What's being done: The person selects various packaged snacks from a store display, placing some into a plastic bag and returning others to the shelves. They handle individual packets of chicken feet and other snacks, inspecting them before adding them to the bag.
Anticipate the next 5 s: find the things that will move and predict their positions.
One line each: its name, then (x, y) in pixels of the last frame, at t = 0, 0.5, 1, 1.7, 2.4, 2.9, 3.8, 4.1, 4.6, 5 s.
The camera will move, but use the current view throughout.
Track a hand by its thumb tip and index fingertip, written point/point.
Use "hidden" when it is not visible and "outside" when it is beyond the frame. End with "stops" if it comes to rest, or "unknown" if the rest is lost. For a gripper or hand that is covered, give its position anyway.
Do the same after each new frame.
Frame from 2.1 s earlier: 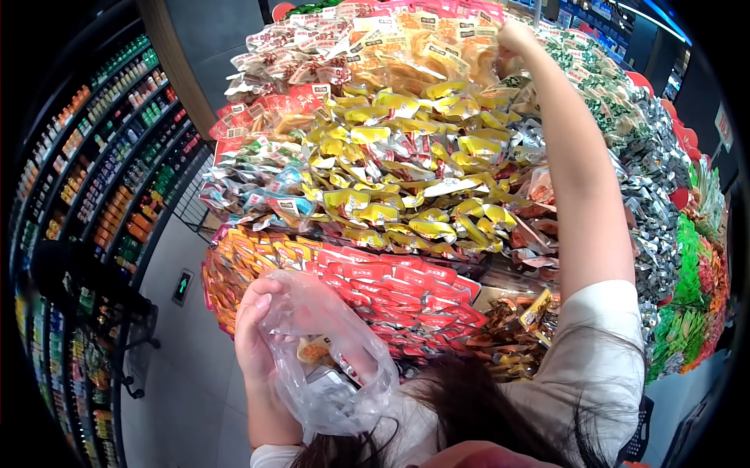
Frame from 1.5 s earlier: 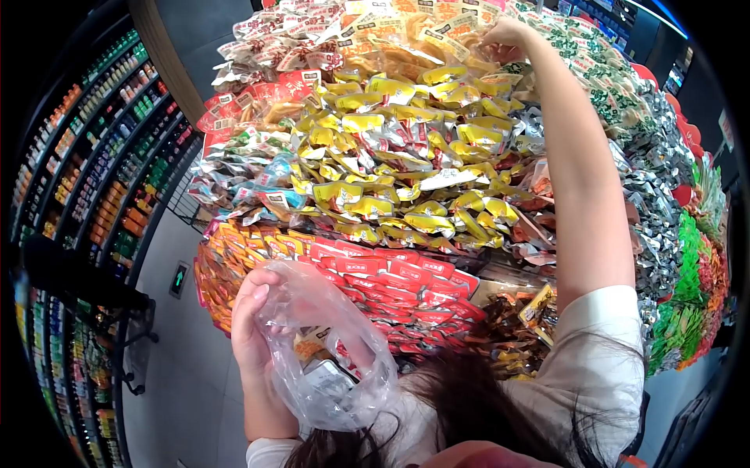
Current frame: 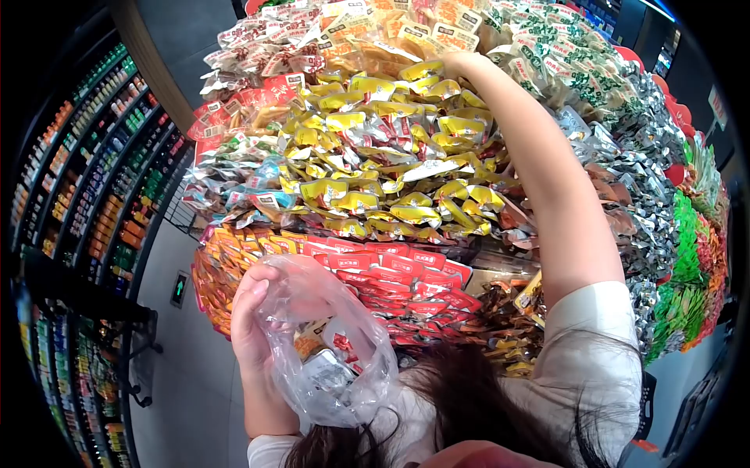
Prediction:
clear plastic bag of snacks: (326, 343) (324, 350) (321, 347) (314, 343) (306, 344) (312, 355) (401, 446) (468, 379) (475, 383) (468, 367)
clear and orange chicken feet packet: hidden hidden hidden hidden hidden hidden hidden hidden (469, 354) (459, 339)
left hand: (258, 282)/(269, 271) (256, 284)/(267, 273) (254, 285)/(265, 274) (245, 285)/(254, 274) (235, 292)/(244, 283) (237, 299)/(248, 284) outside/(279, 457) (394, 394)/(430, 379) (396, 404)/(450, 386) (395, 383)/(419, 361)
right hand: (445, 85)/(449, 74) (383, 46)/(414, 27) (424, 51)/(426, 42) (412, 26)/(434, 26) (428, 19)/(430, 14) (407, 45)/(406, 35) (413, 421)/(389, 382) (497, 375)/(501, 327) (515, 379)/(498, 348) (485, 352)/(477, 334)

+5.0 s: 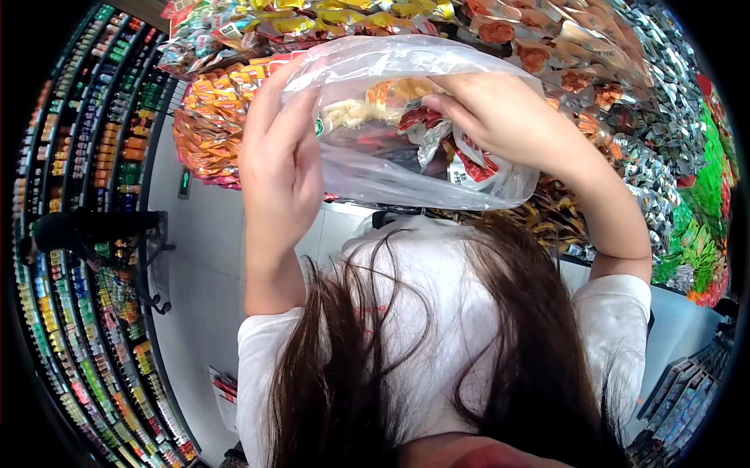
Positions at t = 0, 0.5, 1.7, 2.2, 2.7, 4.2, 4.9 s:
clear plastic bag of snacks: (410, 123) (407, 116) (397, 88) (380, 80) (373, 69) stops
left hand: (303, 128)/(326, 89) (317, 105)/(323, 58) (321, 78)/(318, 27) (303, 73)/(311, 30) (296, 70)/(304, 29) unknown
right hand: (438, 114)/(429, 95) (413, 103)/(420, 82) unknown

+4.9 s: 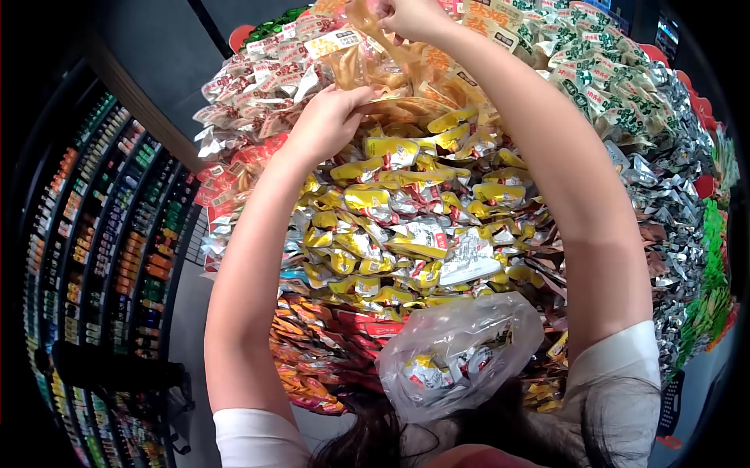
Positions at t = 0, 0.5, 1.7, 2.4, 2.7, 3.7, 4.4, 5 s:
clear and orange chicken feet packet: (377, 41) (370, 71) hidden hidden hidden hidden hidden hidden
left hand: (358, 114)/(377, 95) (367, 65)/(347, 22) (343, 23)/(358, 16) (326, 26)/(334, 24) (330, 33)/(337, 26) outside (402, 96)/(391, 44) (427, 81)/(400, 52)
right hand: (377, 21)/(372, 10) (375, 58)/(371, 53) (400, 1)/(401, 6) (394, 67)/(390, 64) (392, 55)/(395, 53) (376, 3)/outside (402, 26)/(399, 11) (439, 3)/outside

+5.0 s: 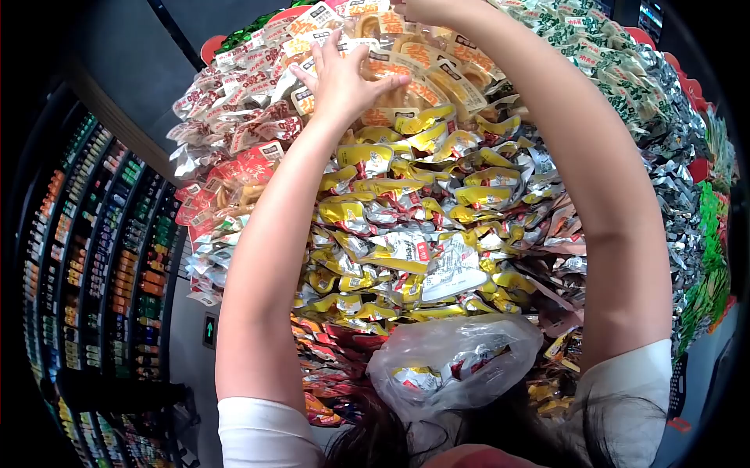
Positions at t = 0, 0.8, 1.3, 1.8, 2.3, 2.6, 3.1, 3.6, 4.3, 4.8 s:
left hand: (399, 80)/(369, 51) (385, 109)/(382, 92) (372, 93)/(370, 87) (374, 68)/(370, 64) (388, 78)/(375, 68) (424, 54)/(417, 30) (423, 61)/(410, 57) (442, 67)/(434, 44) (432, 59)/(423, 43) (483, 28)/outside
right hand: outside (420, 70)/(422, 56) (420, 77)/(408, 48) (410, 54)/(389, 19) (498, 25)/outside (477, 49)/(462, 36) (511, 16)/(519, 4) (455, 19)/(444, 2) (472, 35)/(461, 27) (533, 24)/(534, 19)

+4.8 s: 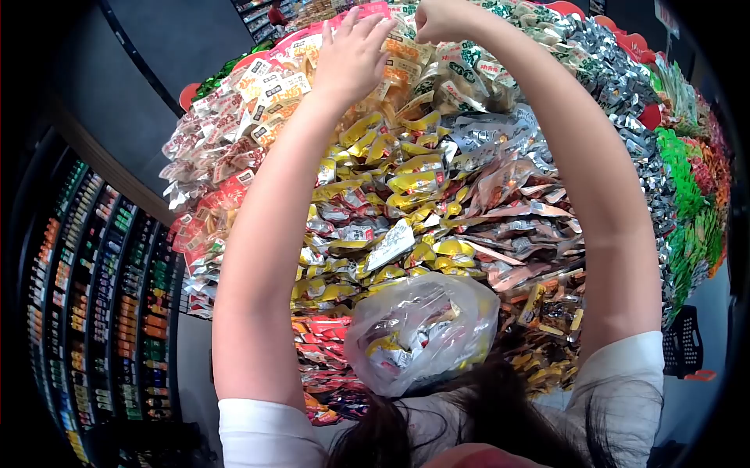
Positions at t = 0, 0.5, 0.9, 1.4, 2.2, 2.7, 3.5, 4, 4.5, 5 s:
clear plastic bag of snacks: (422, 332) (422, 332) (422, 332) (429, 358) (431, 365) (458, 355) (429, 352) (425, 381) (412, 380) (424, 376)
red, white and yellow snack packet: hidden hidden hidden (433, 389) (429, 364) (453, 376) (384, 405) (372, 427) (360, 428) (358, 401)
red, white and yellow snack packet: hidden hidden hidden hidden hidden hidden (442, 373) (446, 367) (418, 373) (425, 401)
left hand: (387, 47)/(390, 21) (386, 52)/(384, 14) (371, 348)/(337, 325) (378, 370)/(354, 358) (379, 404)/(356, 377) (397, 413)/(415, 391) (376, 406)/(371, 401) (365, 432)/(361, 428) (356, 435)/(352, 431) (366, 407)/(365, 399)
right hand: (428, 30)/(433, 25) (469, 60)/(467, 56) (472, 391)/(430, 377) (479, 416)/(478, 407) (449, 383)/(444, 355) (465, 366)/(463, 353) (465, 368)/(449, 326) (483, 386)/(460, 375) (435, 377)/(415, 357) (443, 412)/(426, 381)

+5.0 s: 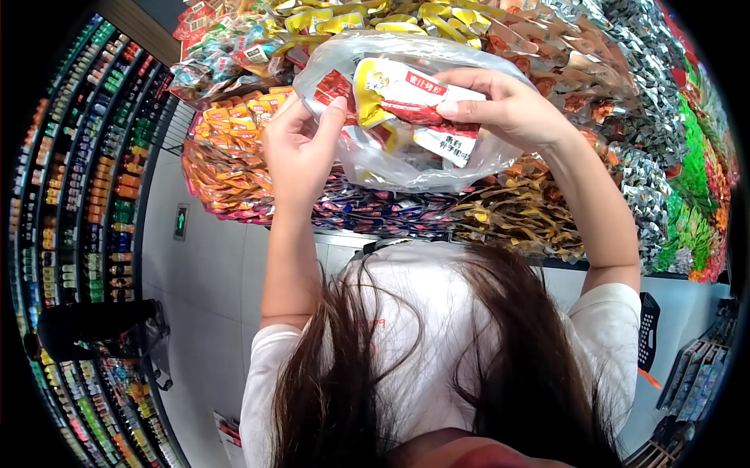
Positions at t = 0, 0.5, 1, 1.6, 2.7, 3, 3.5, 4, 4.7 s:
clear plastic bag of snacks: (416, 115) (424, 116) (430, 107) (440, 110) (440, 114) (444, 112) (430, 121) (424, 114) (436, 122)
red, white and yellow snack packet: (332, 96) (374, 124) (364, 118) (370, 135) (387, 126) (406, 119) hidden hidden hidden
red, white and yellow snack packet: (418, 108) (423, 85) (451, 67) (408, 95) (420, 113) (457, 115) (460, 114) (462, 113) hidden
left hand: (339, 105)/(341, 96) (327, 96)/(345, 96) (344, 108)/(354, 110) (328, 95)/(344, 90) (336, 87)/(366, 96) (363, 127)/(364, 96) (349, 178)/(359, 106) (350, 179)/(369, 95) (408, 159)/(388, 110)
right hand: (444, 111)/(422, 92) (443, 88)/(428, 69) (470, 69)/(467, 50) (436, 95)/(432, 82) (455, 88)/(452, 67) (492, 88)/(485, 70) (406, 156)/(394, 145) (404, 157)/(389, 135) (406, 171)/(397, 165)

